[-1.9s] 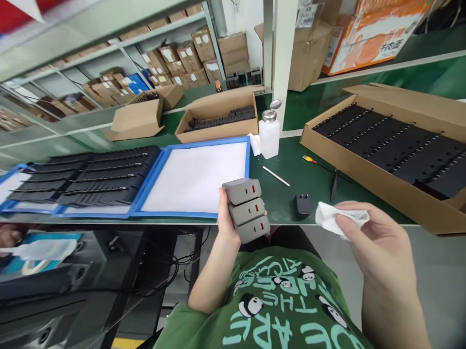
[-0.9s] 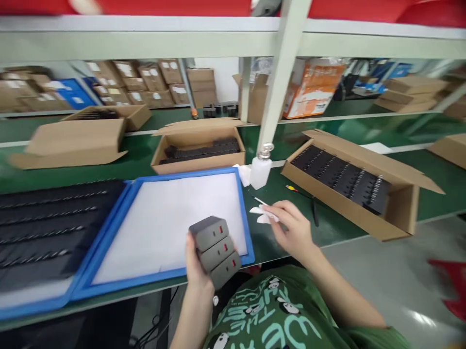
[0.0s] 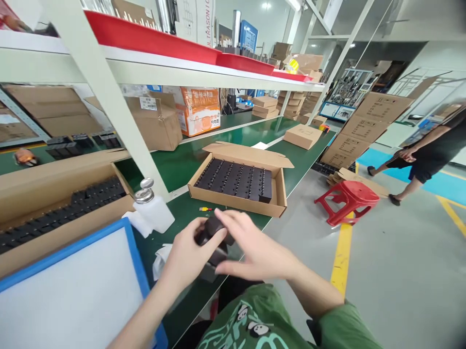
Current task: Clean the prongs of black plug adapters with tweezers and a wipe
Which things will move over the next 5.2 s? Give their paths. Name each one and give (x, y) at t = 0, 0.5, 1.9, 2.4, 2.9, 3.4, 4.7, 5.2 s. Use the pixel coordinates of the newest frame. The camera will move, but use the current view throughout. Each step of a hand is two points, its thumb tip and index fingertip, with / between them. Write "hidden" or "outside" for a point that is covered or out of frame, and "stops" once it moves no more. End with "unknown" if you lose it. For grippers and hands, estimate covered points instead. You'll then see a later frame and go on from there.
stack of three black plug adapters: (213, 239) (273, 178) (275, 183) hidden hidden hidden hidden hidden
single black plug adapter: (222, 259) (222, 259) (222, 259) (222, 259) (221, 260) (203, 280) (196, 281) (175, 288)
left hand: (221, 233)/(212, 229) (287, 178)/(273, 177) (277, 185)/(271, 183) (237, 186)/(231, 195) (233, 270)/(221, 249) (207, 288)/(202, 260) (205, 291)/(198, 259) (192, 280)/(186, 255)
right hand: (211, 285)/(209, 215) (277, 171)/(276, 165) (273, 181)/(275, 176) (274, 201)/(274, 199) (274, 200)/(276, 202) (189, 274)/(200, 258) (191, 273)/(198, 258) (237, 219)/(231, 223)

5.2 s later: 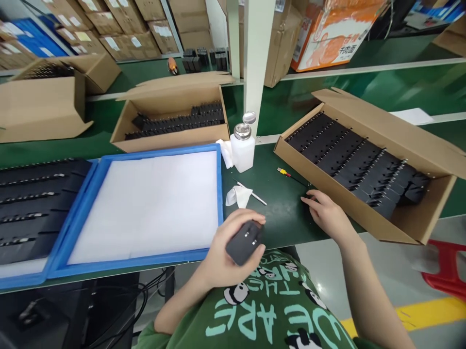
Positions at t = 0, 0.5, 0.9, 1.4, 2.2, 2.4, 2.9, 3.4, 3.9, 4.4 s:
single black plug adapter: (245, 242) (252, 261) (252, 264) (253, 261) (253, 260) (250, 256) (247, 247) (260, 259) (265, 255) (266, 254)
black tweezers: (308, 191) (323, 214) (362, 277) (361, 274) (363, 273) (356, 235) (262, 197) stops
left hand: (259, 245)/(264, 221) (264, 260)/(273, 236) (265, 264)/(273, 238) (263, 262)/(272, 236) (263, 260)/(271, 234) (260, 256)/(269, 232) (256, 242)/(262, 226) (254, 240)/(262, 225) (259, 240)/(267, 223) (261, 241)/(269, 222)

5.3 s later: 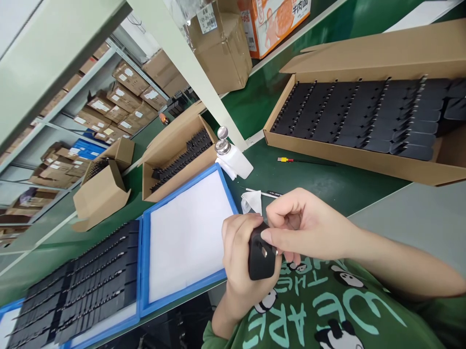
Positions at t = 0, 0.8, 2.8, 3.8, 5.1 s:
single black plug adapter: (262, 252) (250, 247) (221, 277) (229, 286) (203, 272)
black tweezers: (275, 193) (277, 197) (275, 232) (263, 272) hidden
left hand: (270, 240)/(263, 221) (275, 249)/(266, 223) (242, 254)/(213, 247) (253, 264)/(218, 254) (221, 247)/(187, 250)
right hand: (266, 241)/(297, 236) (288, 195)/(290, 199) (262, 248)/(252, 243) (258, 282)/(236, 274) unknown

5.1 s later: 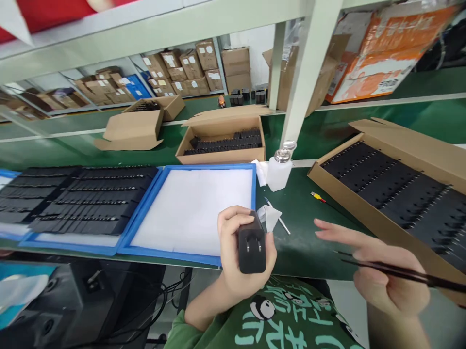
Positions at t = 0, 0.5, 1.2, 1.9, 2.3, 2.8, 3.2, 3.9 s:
single black plug adapter: (251, 245) (246, 235) (251, 235) (292, 282) (292, 279) (292, 274) (292, 272) (297, 275)
black tweezers: hidden (367, 243) (349, 242) (434, 286) (416, 293) (413, 290) (411, 287) (407, 283)
left hand: (265, 235)/(254, 220) (263, 223)/(249, 208) (267, 225)/(253, 207) (315, 299)/(329, 269) (317, 300)/(328, 273) (317, 297)/(327, 267) (313, 295)/(322, 265) (319, 297)/(329, 266)

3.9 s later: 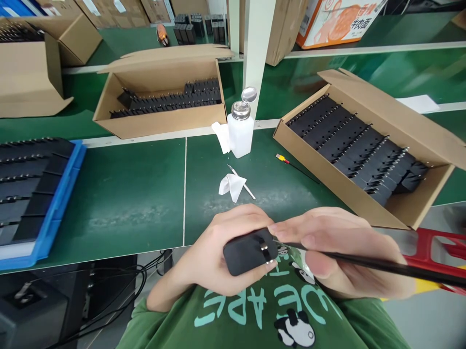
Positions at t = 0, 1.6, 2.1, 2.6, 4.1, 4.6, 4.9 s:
single black plug adapter: (250, 252) (237, 232) (239, 218) (235, 213) (347, 207) hidden hidden
black tweezers: (368, 262) (334, 253) (265, 208) (276, 190) (282, 180) stops
left hand: (272, 268)/(283, 237) (259, 237)/(261, 214) (250, 236)/(234, 189) (240, 230)/(237, 206) unknown
right hand: (314, 255)/(307, 248) (303, 250)/(296, 245) (255, 222)/(245, 206) (264, 204)/(256, 192) (367, 227)/(357, 180) unknown

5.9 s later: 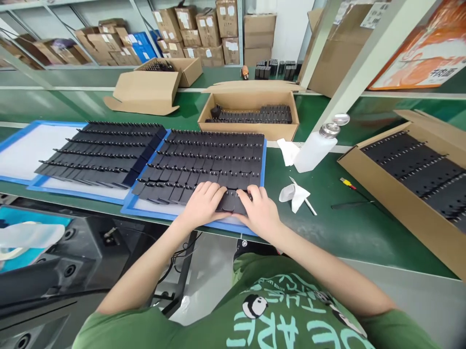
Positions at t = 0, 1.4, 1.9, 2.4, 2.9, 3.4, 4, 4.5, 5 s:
white wipe: (294, 196) (294, 196) (294, 196) (294, 196) (296, 192) (359, 123) (338, 136) (323, 183) (307, 233)
row of five black plug adapters: (232, 201) (329, 231) (326, 229) (325, 234) (325, 233) (323, 235) (324, 229) stops
left hand: (233, 212)/(226, 192) (299, 248)/(292, 210) (304, 244)/(308, 206) (301, 245)/(305, 209) (303, 245)/(307, 211) (299, 245)/(307, 211) (304, 242)/(307, 205) (306, 246)/(304, 201) (301, 238)/(307, 204)
right hand: (235, 213)/(238, 192) (368, 207)/(354, 199) (358, 212)/(352, 207) (345, 135)/(345, 132) (304, 186)/(305, 187) (366, 123)/(357, 116) (349, 133)/(330, 128) unknown

